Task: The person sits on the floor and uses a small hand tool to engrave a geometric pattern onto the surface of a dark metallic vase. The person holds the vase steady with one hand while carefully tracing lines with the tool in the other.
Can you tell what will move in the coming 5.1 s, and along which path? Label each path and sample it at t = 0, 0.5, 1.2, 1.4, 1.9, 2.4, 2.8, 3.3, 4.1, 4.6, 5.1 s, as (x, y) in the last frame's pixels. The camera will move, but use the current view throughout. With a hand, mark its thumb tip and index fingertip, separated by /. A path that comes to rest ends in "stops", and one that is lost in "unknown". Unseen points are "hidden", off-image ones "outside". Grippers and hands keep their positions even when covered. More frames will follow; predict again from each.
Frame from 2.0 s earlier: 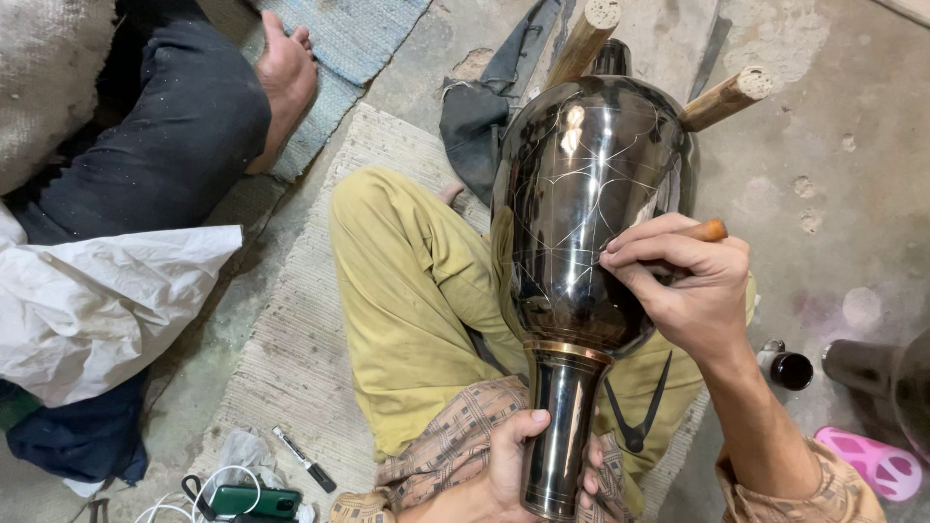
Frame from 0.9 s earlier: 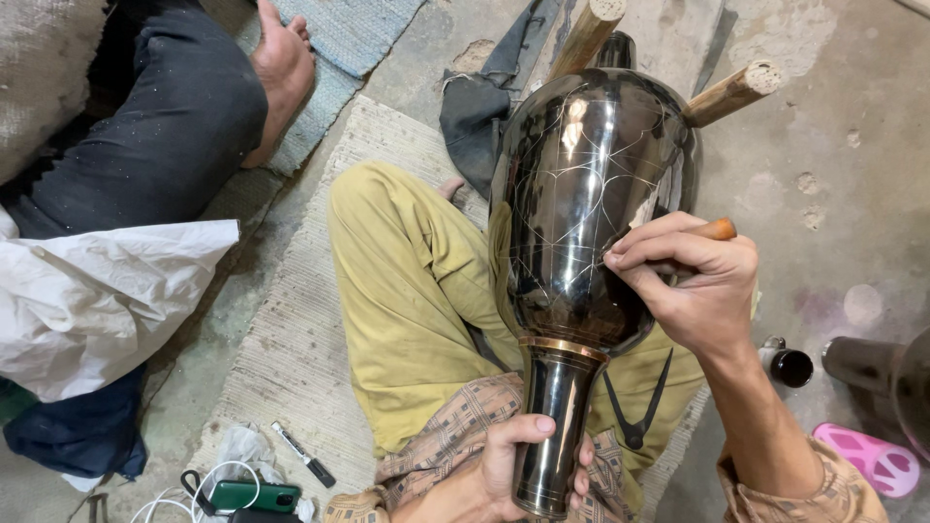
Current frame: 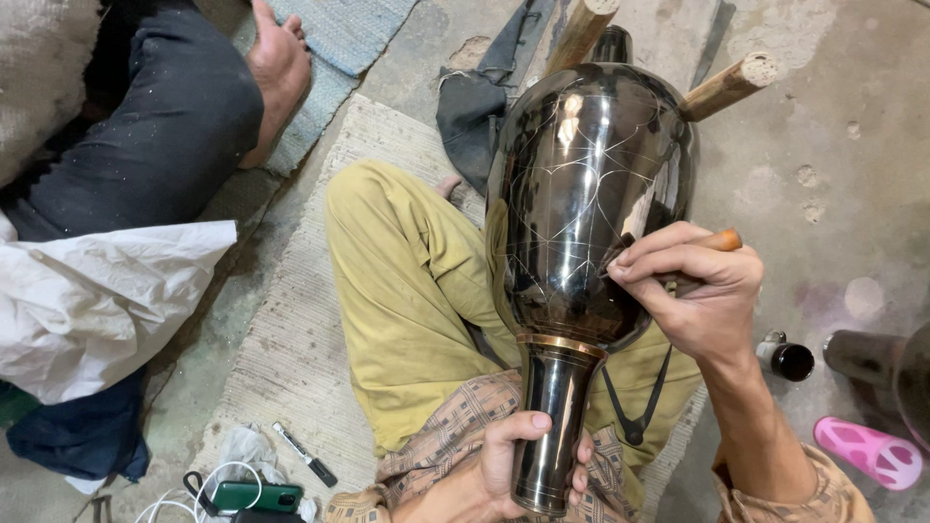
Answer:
engraving tool with orange wooden handle: (682, 251) (682, 257) (693, 279) (693, 280) (692, 284) (695, 297) (693, 305) (693, 316) (686, 332) (682, 343) (677, 354)
left hand: (543, 413)/(581, 428) (537, 417)/(580, 413) (539, 413)/(581, 409) (540, 411)/(580, 415) (538, 414)/(583, 403) (539, 414)/(585, 402) (537, 413)/(583, 402) (541, 413)/(585, 404) (541, 413)/(585, 408) (541, 412)/(584, 406) (542, 410)/(580, 419)
right hand: (617, 266)/(623, 269) (619, 271)/(627, 274) (628, 289)/(639, 294) (628, 289)/(640, 294) (629, 291)/(642, 296) (631, 299)/(643, 305) (628, 304)/(642, 313) (632, 307)/(646, 317) (630, 314)/(643, 324) (625, 320)/(639, 334) (622, 328)/(634, 344)

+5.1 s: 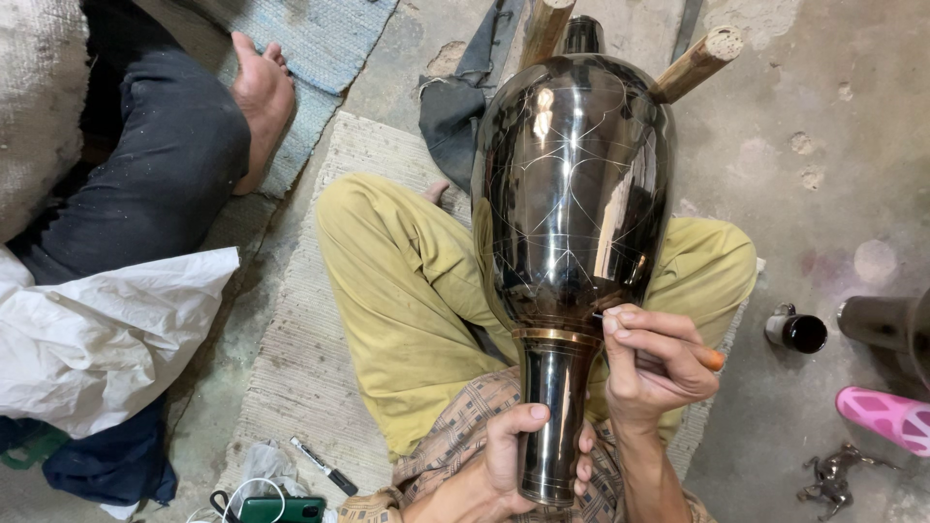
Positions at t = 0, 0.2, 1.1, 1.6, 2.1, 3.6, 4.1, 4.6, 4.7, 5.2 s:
engraving tool with orange wooden handle: (664, 338) (663, 340) (663, 339) (693, 296) (675, 283) (675, 289) (672, 293) (672, 299) (665, 303) (673, 302)
left hand: (540, 405)/(579, 412) (540, 404)/(580, 419) (544, 401)/(593, 422) (549, 434)/(590, 402) (553, 424)/(591, 406) (558, 424)/(587, 419) (562, 423)/(592, 421) (565, 424)/(591, 417) (566, 421)/(596, 415) (567, 423)/(600, 429)
right hand: (608, 317)/(620, 332) (607, 319)/(618, 333) (604, 320)/(616, 336) (647, 284)/(664, 275) (625, 267)/(641, 262) (624, 265)/(637, 264) (619, 269)/(633, 270) (617, 274)/(630, 276) (608, 281)/(618, 282) (619, 276)/(634, 278)

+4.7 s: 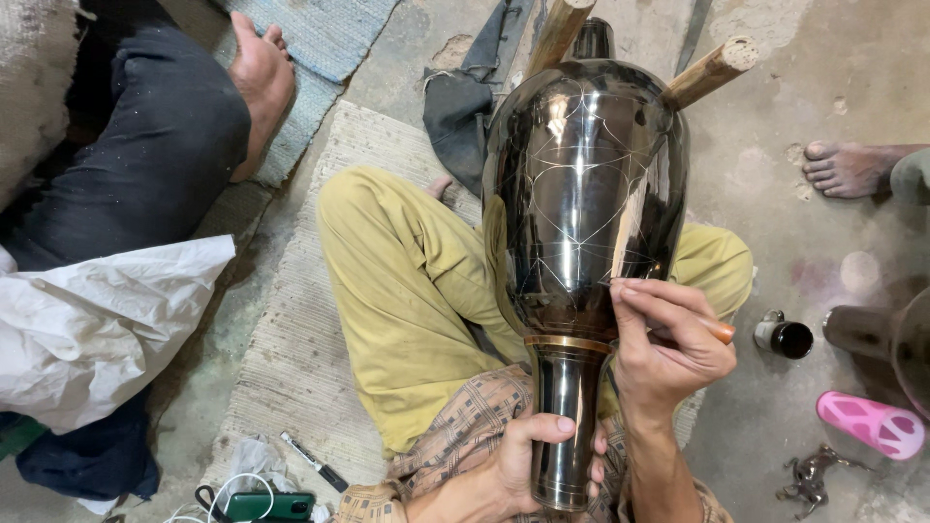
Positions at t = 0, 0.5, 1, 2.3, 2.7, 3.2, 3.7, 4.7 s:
engraving tool with orange wooden handle: (674, 309) (681, 309) (678, 316) (673, 317) (672, 320) (668, 327) (662, 328) (659, 331)
right hand: (617, 286)/(627, 288) (628, 281)/(643, 283) (623, 289)/(635, 294) (617, 290)/(630, 295) (617, 294)/(629, 299) (611, 301)/(622, 306) (601, 308)/(611, 313) (599, 312)/(607, 320)

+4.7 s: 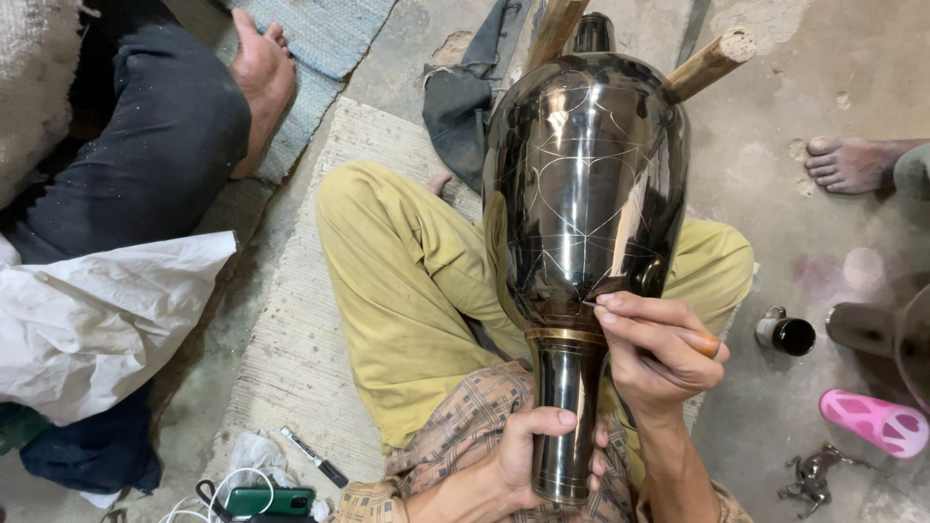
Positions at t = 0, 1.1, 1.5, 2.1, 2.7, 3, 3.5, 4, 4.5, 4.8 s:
engraving tool with orange wooden handle: (658, 324) (654, 322) (653, 324) (653, 314) (673, 235) (666, 227) (663, 223) (663, 226) (667, 231) (665, 234)
left hand: (568, 416)/(594, 415) (564, 416)/(589, 415) (563, 417)/(590, 419) (556, 418)/(585, 424) (540, 413)/(591, 393) (544, 401)/(572, 398) (547, 404)/(568, 395) (544, 405)/(566, 399) (542, 403)/(573, 408) (539, 403)/(574, 411)
right hand: (599, 305)/(607, 313) (599, 310)/(604, 315) (600, 316)/(602, 323) (605, 318)/(600, 324) (617, 251)/(625, 225) (610, 242)/(614, 231) (607, 235)/(613, 242) (605, 238)/(616, 246) (608, 243)/(617, 253) (608, 249)/(617, 259)

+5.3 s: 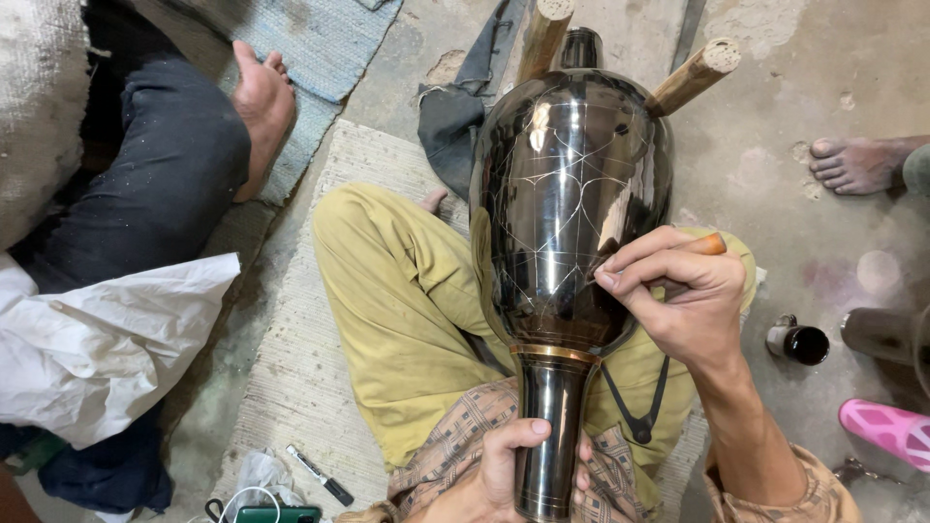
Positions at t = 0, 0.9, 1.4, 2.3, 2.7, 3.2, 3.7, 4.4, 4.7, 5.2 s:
engraving tool with orange wooden handle: (663, 260) (678, 279) (686, 292) (688, 306) (689, 319) (687, 330) (687, 338) (682, 351) (678, 357) (676, 362)
left hand: (541, 420)/(579, 430) (543, 420)/(582, 429) (546, 421)/(583, 425) (544, 417)/(585, 439) (545, 417)/(584, 433) (546, 415)/(585, 430) (549, 417)/(590, 448) (550, 416)/(587, 436) stops
right hand: (606, 274)/(616, 283) (621, 288)/(632, 299) (628, 297)/(641, 312) (630, 306)/(643, 321) (632, 310)/(644, 327) (631, 316)/(643, 333) (631, 321)/(641, 340) (627, 327)/(636, 350) (624, 333)/(634, 354) (620, 338)/(630, 355)

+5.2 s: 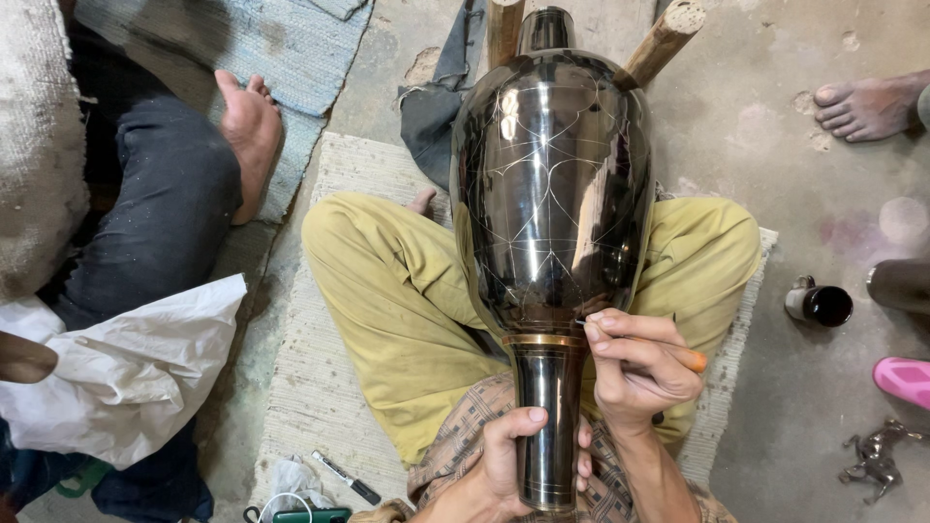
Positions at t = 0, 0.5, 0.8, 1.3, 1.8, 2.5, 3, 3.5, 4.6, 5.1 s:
engraving tool with orange wooden handle: (647, 343) (677, 317) (671, 294) (656, 280) (655, 283) (650, 285) (650, 289) (642, 294) (630, 312) (626, 315)
left hand: (536, 408)/(576, 428) (535, 415)/(585, 404) (541, 412)/(586, 431) (548, 424)/(591, 452) (546, 422)/(590, 453) (546, 423)/(587, 449) (550, 417)/(588, 438) (552, 416)/(586, 426) stops
right hand: (591, 323)/(599, 340) (632, 311)/(649, 318) (625, 290)/(637, 283) (604, 269)/(619, 260) (604, 266)/(621, 260) (601, 268)/(613, 265) (600, 269)/(609, 270) (590, 273)/(599, 274) (574, 292)/(583, 293) (571, 293)/(580, 300)

